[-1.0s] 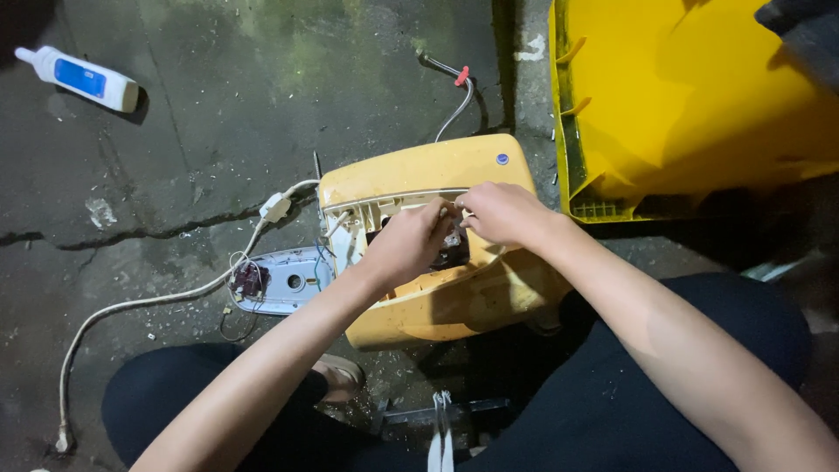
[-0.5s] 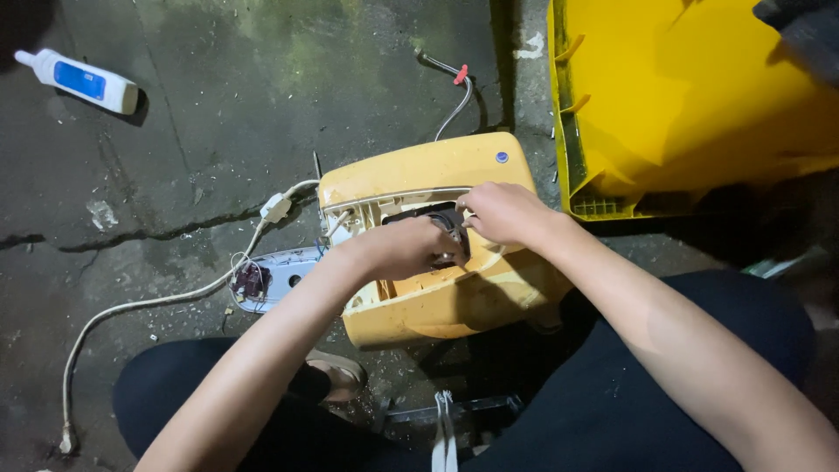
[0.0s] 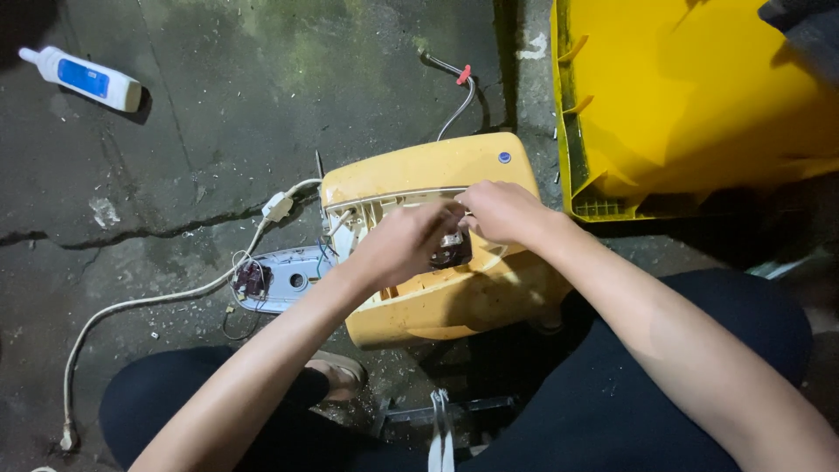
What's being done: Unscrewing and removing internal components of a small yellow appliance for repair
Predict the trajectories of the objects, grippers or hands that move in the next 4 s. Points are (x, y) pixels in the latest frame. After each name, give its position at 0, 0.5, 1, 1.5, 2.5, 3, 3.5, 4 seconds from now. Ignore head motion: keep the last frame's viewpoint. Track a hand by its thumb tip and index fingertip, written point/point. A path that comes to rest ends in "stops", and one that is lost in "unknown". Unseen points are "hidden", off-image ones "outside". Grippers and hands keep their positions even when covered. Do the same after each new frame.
left hand: (446, 230)/(456, 227) (446, 217)/(449, 209) (445, 220)/(450, 213) (450, 222)/(456, 215) (445, 217)/(460, 211) (452, 218)/(457, 217) (459, 264)/(475, 271) (453, 241)/(459, 239)
right hand: (469, 223)/(472, 220) (466, 224)/(477, 219) (468, 224)/(476, 220) (468, 225)/(475, 220) (500, 212)/(492, 201) (498, 196)/(494, 186) (499, 184)/(492, 176) (490, 239)/(480, 223)

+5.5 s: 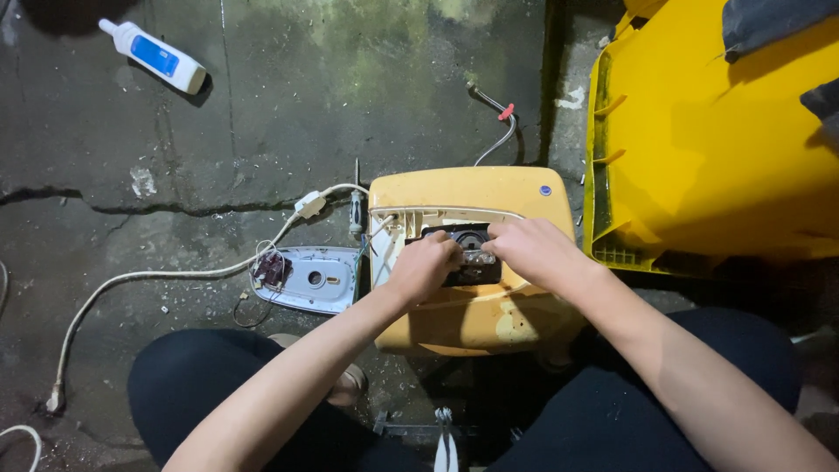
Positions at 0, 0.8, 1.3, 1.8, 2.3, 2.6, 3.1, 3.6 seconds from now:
small metal wrench: (477, 246) (479, 251) (495, 237) (478, 249) (477, 257) stops
left hand: (456, 264)/(453, 258) (456, 264)/(448, 255) (449, 262)/(446, 253) (444, 270)/(450, 247) (435, 301)/(435, 280) (426, 310)/(433, 277) (446, 305)/(446, 266) (448, 306)/(447, 266)
right hand: (500, 244)/(501, 254) (491, 249)/(495, 251) (515, 233)/(513, 235) (498, 247)/(497, 256) (499, 250)/(498, 263) (488, 250)/(490, 262) (497, 250)/(492, 262) (497, 248)/(497, 265)

